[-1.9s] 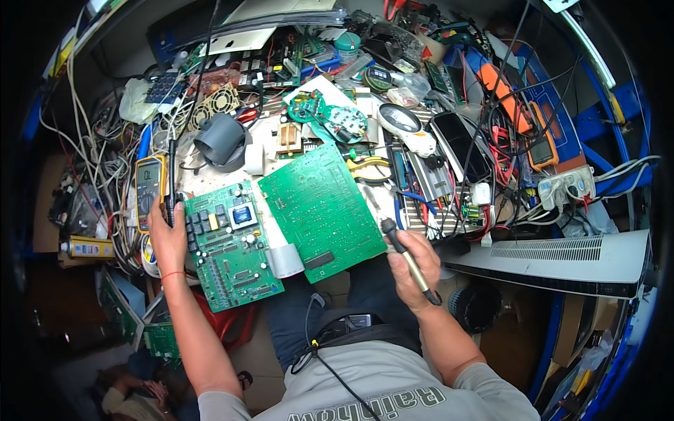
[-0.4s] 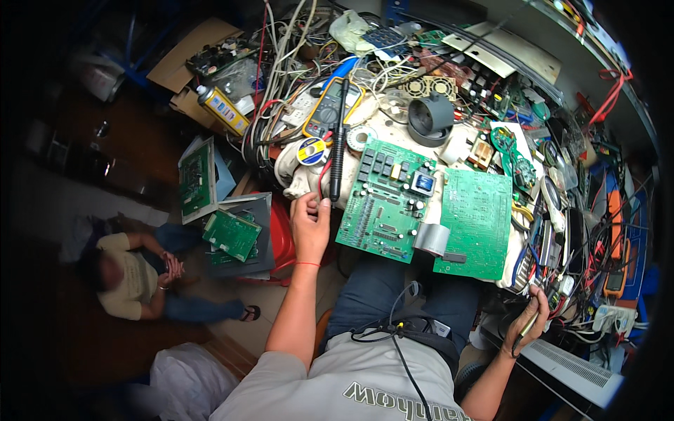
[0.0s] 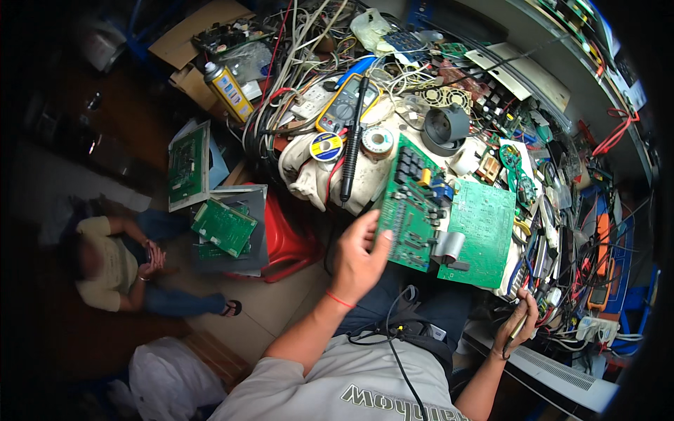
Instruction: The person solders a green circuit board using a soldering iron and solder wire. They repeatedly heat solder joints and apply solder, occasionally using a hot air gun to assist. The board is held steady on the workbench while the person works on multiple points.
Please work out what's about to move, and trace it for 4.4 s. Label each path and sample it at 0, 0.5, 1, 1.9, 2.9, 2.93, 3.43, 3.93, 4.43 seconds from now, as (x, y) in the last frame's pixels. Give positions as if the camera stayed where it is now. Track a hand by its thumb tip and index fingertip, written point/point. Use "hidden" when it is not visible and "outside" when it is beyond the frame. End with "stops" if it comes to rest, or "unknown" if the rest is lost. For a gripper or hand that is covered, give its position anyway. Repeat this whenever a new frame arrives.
soldering iron: (520, 322) (519, 313) (507, 288) (525, 310) (556, 320) (555, 319) (510, 271) (485, 243) (471, 251)
metal tweezers: hidden hidden hidden hidden (536, 281) (535, 282) (443, 245) (448, 178) (442, 187)
green circuit board with relays and transformer: (413, 205) (414, 202) (399, 197) stops
green circuit board with bare solder side: (479, 233) (479, 233) (479, 233) (463, 203) (470, 225) (470, 225) (478, 226) stops
left hand: (388, 232)/(379, 212) (389, 227)/(382, 206) (410, 265)/(412, 254) (454, 264)/(464, 258) (484, 289)/(498, 280) (486, 291)/(499, 280) (462, 257)/(470, 249) (458, 193)/(459, 180) (450, 198)/(452, 191)
right hand: (523, 303)/(528, 293) (519, 293)/(522, 284) (495, 288)/(500, 280) (512, 305)/(521, 303) (538, 305)/(544, 314) (535, 306)/(543, 314) (479, 284)/(500, 271) (473, 248)/(488, 226) (463, 255)/(476, 241)

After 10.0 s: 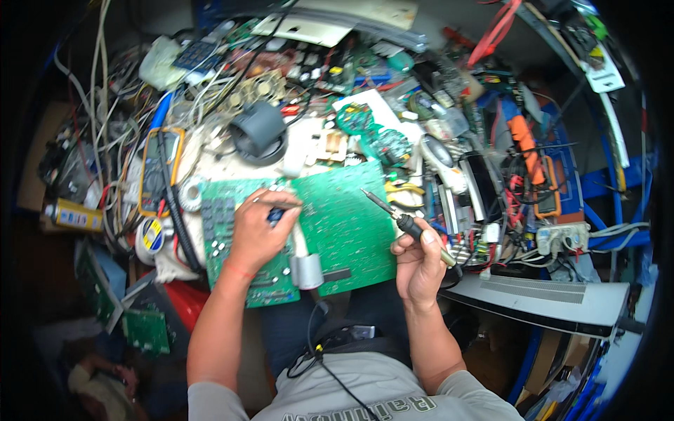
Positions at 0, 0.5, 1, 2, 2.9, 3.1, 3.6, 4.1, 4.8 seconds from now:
soldering iron: (414, 230) (462, 101) (482, 97) (359, 251) (350, 255) stops
metal tweezers: (277, 204) (276, 208) (276, 208) (284, 204) (290, 207) (290, 207) (291, 212) (291, 217) (287, 213)
right hand: (432, 231)/(416, 214) (451, 83)/(458, 79) (492, 94)/(476, 89) (353, 258)/(358, 240) (350, 264)/(352, 246) stops

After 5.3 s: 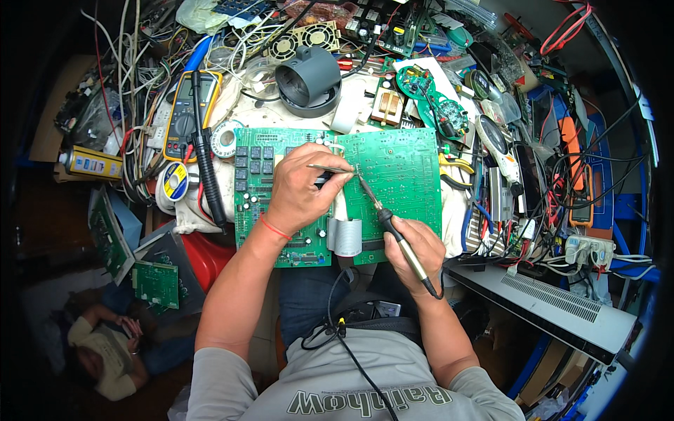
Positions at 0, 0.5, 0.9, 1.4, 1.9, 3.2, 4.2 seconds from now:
soldering iron: (391, 227) (390, 228) (389, 227) (389, 228) (390, 228) (408, 225) (472, 250)
metal tweezers: (330, 168) (329, 168) (328, 167) (327, 171) (327, 172) (316, 159) (199, 295)
left hand: (346, 176)/(348, 168) (345, 176)/(346, 167) (344, 175)/(345, 167) (344, 177)/(346, 169) (344, 178)/(346, 170) (341, 169)/(341, 161) (214, 289)/(207, 282)
right hand: (388, 235)/(395, 217) (387, 235)/(394, 218) (387, 235)/(392, 220) (387, 236)/(393, 219) (388, 236)/(394, 219) (400, 231)/(410, 212) (471, 255)/(475, 232)

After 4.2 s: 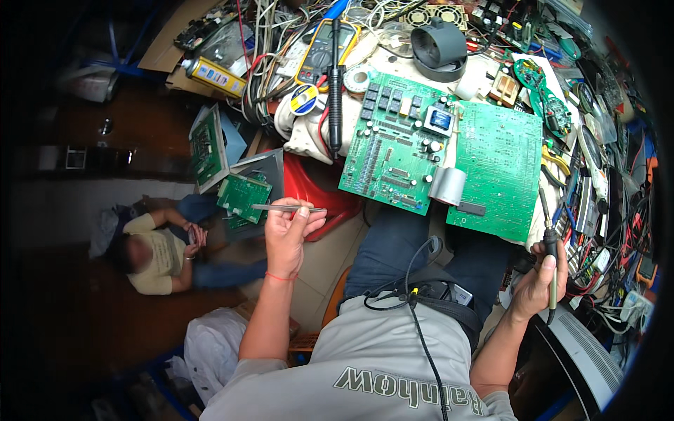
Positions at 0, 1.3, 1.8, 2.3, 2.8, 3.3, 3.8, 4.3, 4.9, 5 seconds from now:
soldering iron: (551, 255) (527, 222) (518, 206) (541, 232) (538, 242) (540, 241) (554, 254) stops
metal tweezers: (288, 208) (266, 179) (366, 155) (418, 154) (439, 127) (377, 48) (417, 54) (427, 71) hidden hidden
left hand: (304, 207)/(299, 200) (282, 174)/(277, 167) (387, 159)/(389, 151) (427, 171)/(429, 156) (441, 151)/(439, 135) (376, 69)/(373, 56) (421, 78)/(428, 69) (412, 61)/(420, 57) (316, 64)/(313, 58) (320, 66)/(315, 61)
right hand: (549, 259)/(557, 239) (519, 229)/(531, 213) (508, 209)/(521, 195) (534, 237)/(547, 223) (532, 246)/(544, 233) (533, 245)/(544, 231) (548, 258)/(559, 244) (549, 264)/(559, 250) (553, 261)/(560, 245) (552, 260)/(560, 245)

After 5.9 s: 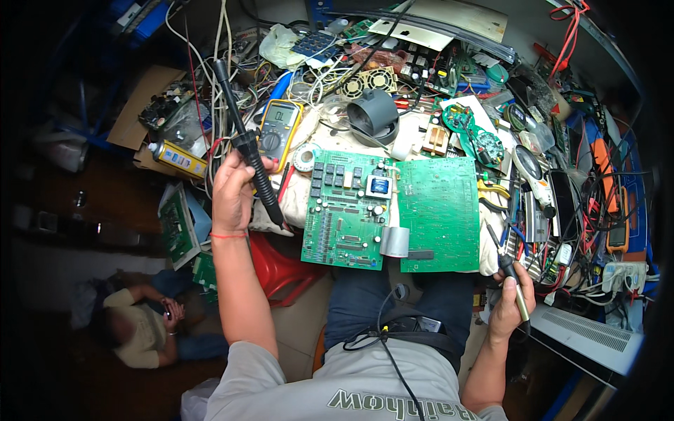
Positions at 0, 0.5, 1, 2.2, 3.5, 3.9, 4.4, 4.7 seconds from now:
soldering iron: (510, 272) (498, 268) (498, 270) (432, 235) (430, 237) (432, 237) (425, 237) (422, 236)
black desoldering pump: (249, 151) (259, 184) (278, 195) (331, 155) (335, 148) stops
left hand: (251, 167)/(258, 146) (244, 197)/(275, 177) (258, 201)/(299, 189) (333, 160)/(336, 131) (330, 149)/(341, 125) unknown
right hand: (509, 278)/(514, 261) (496, 275)/(502, 257) (494, 276)/(501, 259) (428, 245)/(436, 229) (426, 247)/(433, 229) (425, 245)/(436, 228) (418, 245)/(427, 229) (416, 246)/(424, 228)

